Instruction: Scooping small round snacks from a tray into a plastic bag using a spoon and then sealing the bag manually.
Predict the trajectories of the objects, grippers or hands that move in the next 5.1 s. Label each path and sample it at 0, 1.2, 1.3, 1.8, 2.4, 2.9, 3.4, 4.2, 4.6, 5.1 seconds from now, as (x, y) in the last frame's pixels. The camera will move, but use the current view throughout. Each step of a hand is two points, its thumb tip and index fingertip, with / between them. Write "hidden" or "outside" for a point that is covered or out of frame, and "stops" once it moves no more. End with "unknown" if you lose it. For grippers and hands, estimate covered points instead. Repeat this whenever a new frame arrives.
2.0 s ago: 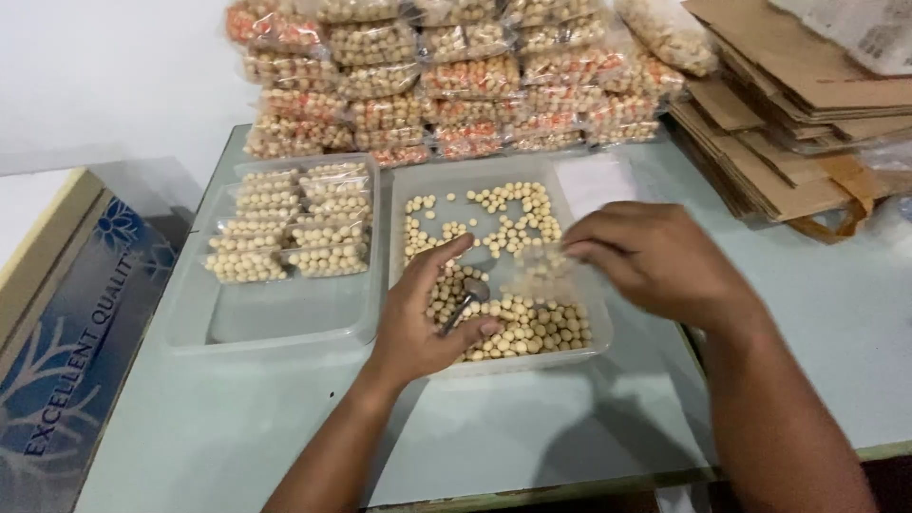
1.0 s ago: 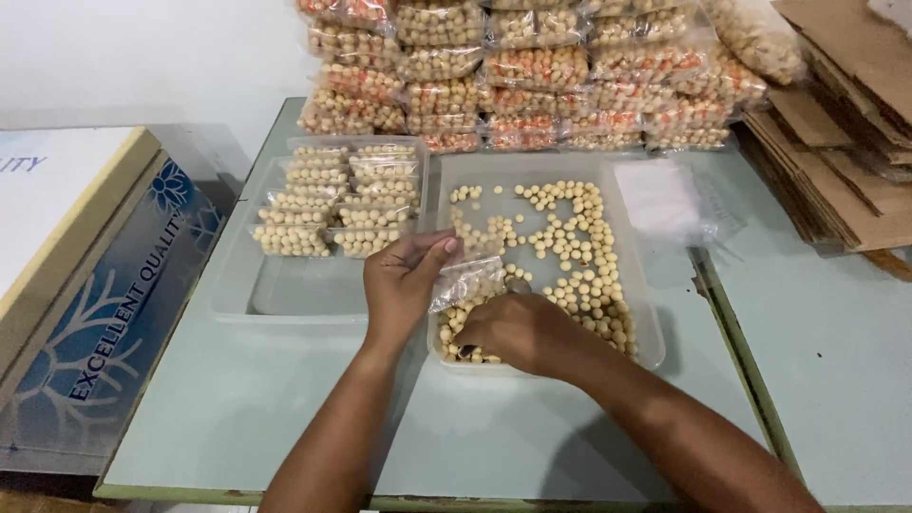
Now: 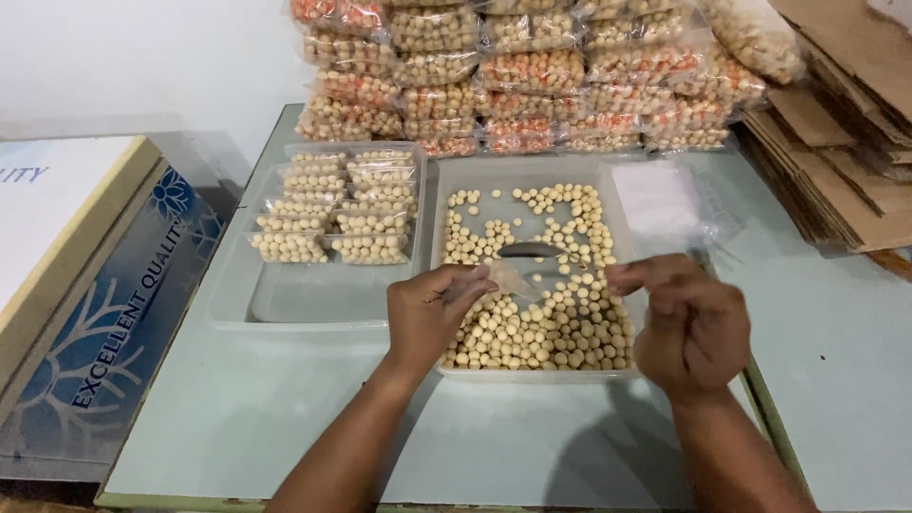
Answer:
small clear plastic bag: (502, 279) (505, 336) (509, 340) (511, 346) (506, 318) (513, 329) (522, 342) (512, 305) (511, 308) (495, 305)
metal spoon: (567, 256) (533, 307) (539, 321) (541, 320) (528, 300) (524, 315) (538, 328) (540, 281) (539, 303) (575, 262)
left hand: (490, 288)/(485, 270) (501, 309)/(512, 297) (501, 308)/(510, 311) (504, 306)/(511, 313) (468, 279)/(508, 303) (485, 293)/(497, 307) (491, 287)/(504, 302) (504, 327)/(499, 274) (519, 368)/(510, 288) (510, 359)/(498, 282)
right hand: (668, 288)/(656, 295) (590, 296)/(578, 283) (590, 291)/(576, 282) (591, 288)/(579, 288) (572, 281)/(556, 276) (583, 276)/(562, 279) (588, 273)/(566, 273) (588, 269)/(575, 260) (593, 274)/(576, 265) (653, 242)/(637, 238)

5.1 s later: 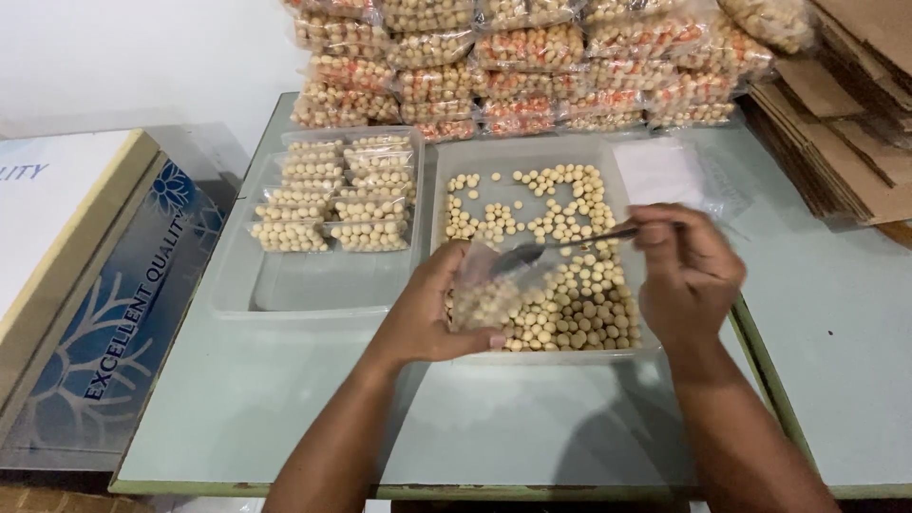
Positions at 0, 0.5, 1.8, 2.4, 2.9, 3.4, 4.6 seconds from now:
small clear plastic bag: (492, 288) (474, 268) (481, 271) (505, 264) (501, 231) (481, 250) (484, 253)
metal spoon: (573, 242) (593, 228) (573, 249) (625, 208) (646, 137) (562, 243) (565, 250)
left hand: (508, 342)/(495, 265) (496, 307)/(469, 241) (503, 317)/(468, 241) (527, 314)/(482, 229) (528, 271)/(496, 209) (507, 282)/(479, 221) (513, 293)/(478, 225)
right hand: (653, 219)/(636, 216) (629, 204)/(622, 206) (616, 213)/(608, 216) (696, 170)/(680, 172) (746, 123)/(726, 118) (600, 209)/(591, 211) (599, 207)/(589, 211)

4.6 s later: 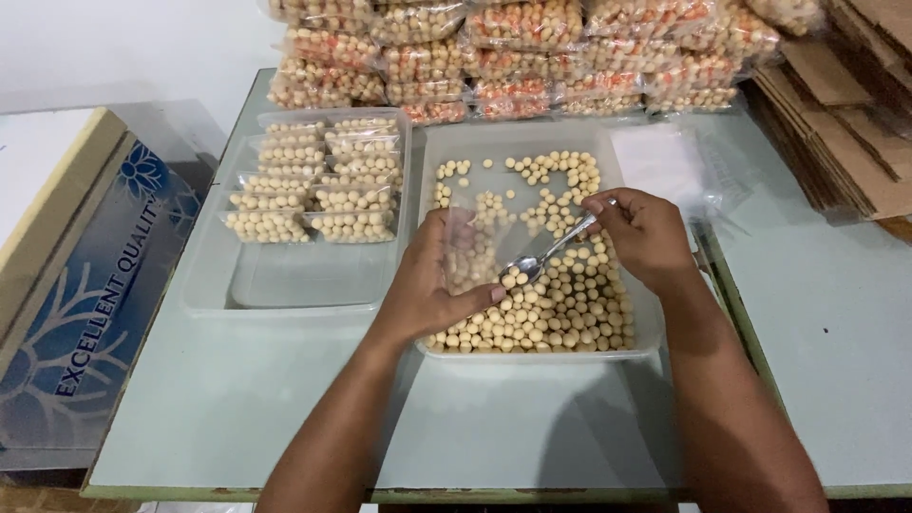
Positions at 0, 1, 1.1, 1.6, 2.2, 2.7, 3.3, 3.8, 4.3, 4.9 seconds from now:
small clear plastic bag: (473, 251) (498, 264) (504, 263) (458, 260) (452, 258) (460, 247) (471, 250) (488, 268) (493, 270) (454, 259)
metal spoon: (559, 245) (611, 208) (588, 214) (584, 222) (552, 254) (554, 253) (564, 244) (627, 210) (588, 215) (608, 216)
left hand: (504, 294)/(467, 220) (522, 315)/(487, 241) (522, 318)/(492, 251) (464, 257)/(477, 222) (451, 257)/(465, 233) (491, 283)/(463, 215) (503, 302)/(464, 228) (517, 319)/(470, 231) (519, 320)/(476, 236) (462, 276)/(472, 215)
right hand: (595, 200)/(585, 204) (692, 170)/(670, 169) (658, 184)/(639, 187) (629, 186)/(622, 190) (592, 217)/(581, 218) (591, 211)/(582, 216) (614, 200)/(597, 204) (705, 164)/(682, 171) (668, 181)/(654, 175) (666, 181)/(649, 180)

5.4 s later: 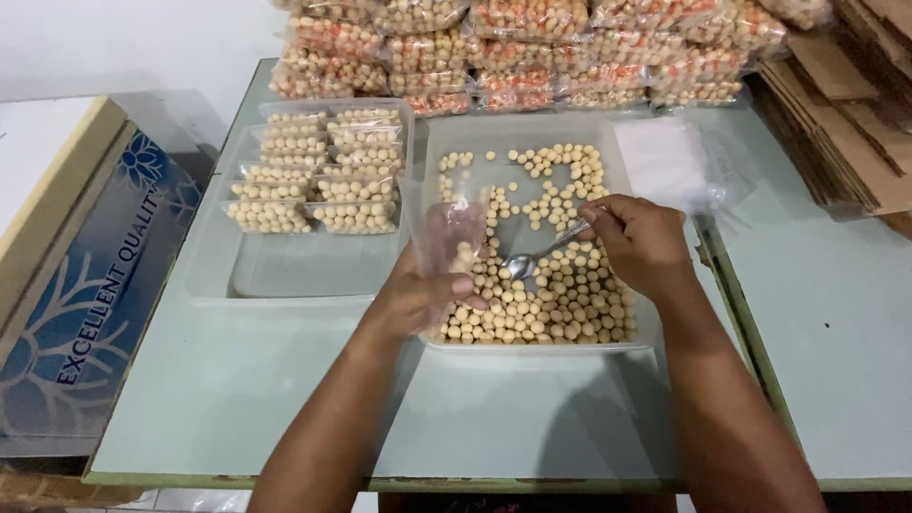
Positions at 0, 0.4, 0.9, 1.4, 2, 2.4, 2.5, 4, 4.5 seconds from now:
small clear plastic bag: (450, 245) (463, 244) (481, 251) (491, 257) (493, 255) (485, 253) (469, 254) (461, 243) (468, 251)
metal spoon: (556, 247) (557, 251) (578, 232) (624, 197) (578, 206) (612, 187) (639, 172) (557, 243) (569, 234)
left hand: (473, 290)/(475, 210) (504, 301)/(462, 208) (509, 307)/(462, 216) (517, 310)/(470, 224) (518, 306)/(476, 232) (509, 302)/(474, 224) (506, 293)/(473, 209) (499, 284)/(461, 207) (506, 296)/(468, 220)
right hand: (593, 212)/(581, 215) (595, 209)/(586, 214) (632, 190)/(613, 194) (712, 156)/(685, 163) (658, 176)/(643, 176) (722, 171)/(702, 167) (756, 170)/(734, 161) (606, 202)/(594, 213) (627, 200)/(606, 206)

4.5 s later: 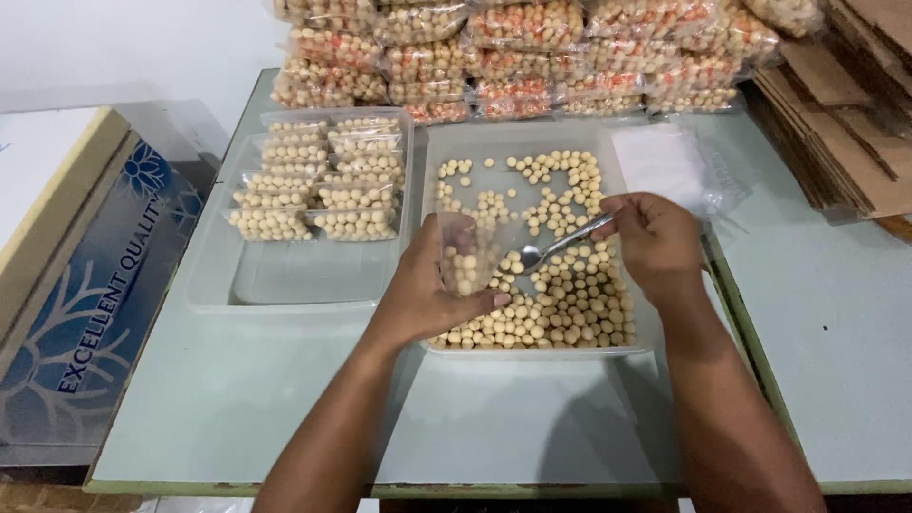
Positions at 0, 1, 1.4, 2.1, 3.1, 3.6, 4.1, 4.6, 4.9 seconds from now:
small clear plastic bag: (467, 256) (492, 266) (462, 259) (442, 263) (457, 253) (474, 258) (486, 262) (481, 262) (454, 275)
metal spoon: (567, 239) (597, 207) (646, 178) (575, 229) (548, 252) (576, 223) (617, 206) (577, 202) (624, 190)
left hand: (505, 302)/(467, 227) (521, 321)/(493, 260) (508, 311)/(465, 213) (469, 296)/(452, 208) (493, 291)/(457, 216) (496, 301)/(450, 228) (511, 313)/(466, 242) (510, 311)/(469, 247) (482, 281)/(473, 228)
right hand: (624, 205)/(603, 212) (690, 176)/(671, 168) (753, 172)/(734, 162) (619, 205)/(609, 204) (595, 222)/(588, 222) (644, 194)/(624, 190) (707, 170)/(689, 175) (663, 195)/(646, 192) (723, 178)/(709, 174)

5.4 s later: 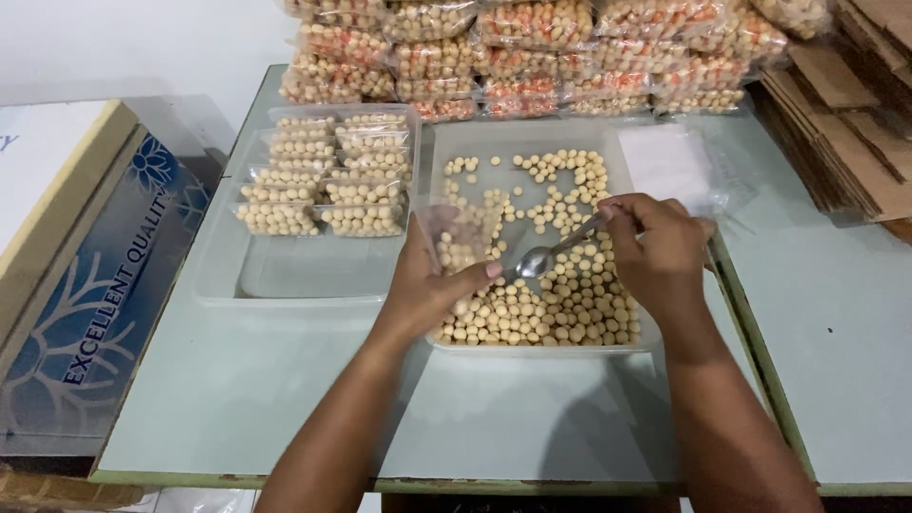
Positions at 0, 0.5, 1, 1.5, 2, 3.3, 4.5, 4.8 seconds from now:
small clear plastic bag: (459, 248) (465, 248) (472, 251) (488, 265) (497, 267) (459, 257) stops
metal spoon: (567, 242) (554, 254) (568, 242) (618, 215) (616, 216) (570, 231) (546, 253) (558, 245)
left hand: (490, 268)/(447, 213) (503, 273)/(451, 214) (509, 289)/(458, 227) (509, 304)/(467, 234) (518, 307)/(475, 238) (497, 306)/(454, 210) (495, 282)/(455, 213) (498, 287)/(458, 221)
right hand: (605, 206)/(600, 209) (595, 216)/(588, 223) (620, 203)/(611, 211) (688, 178)/(670, 194) (698, 186)/(670, 204) (617, 207)/(611, 208) (593, 224)/(588, 225) (614, 217)/(603, 216)

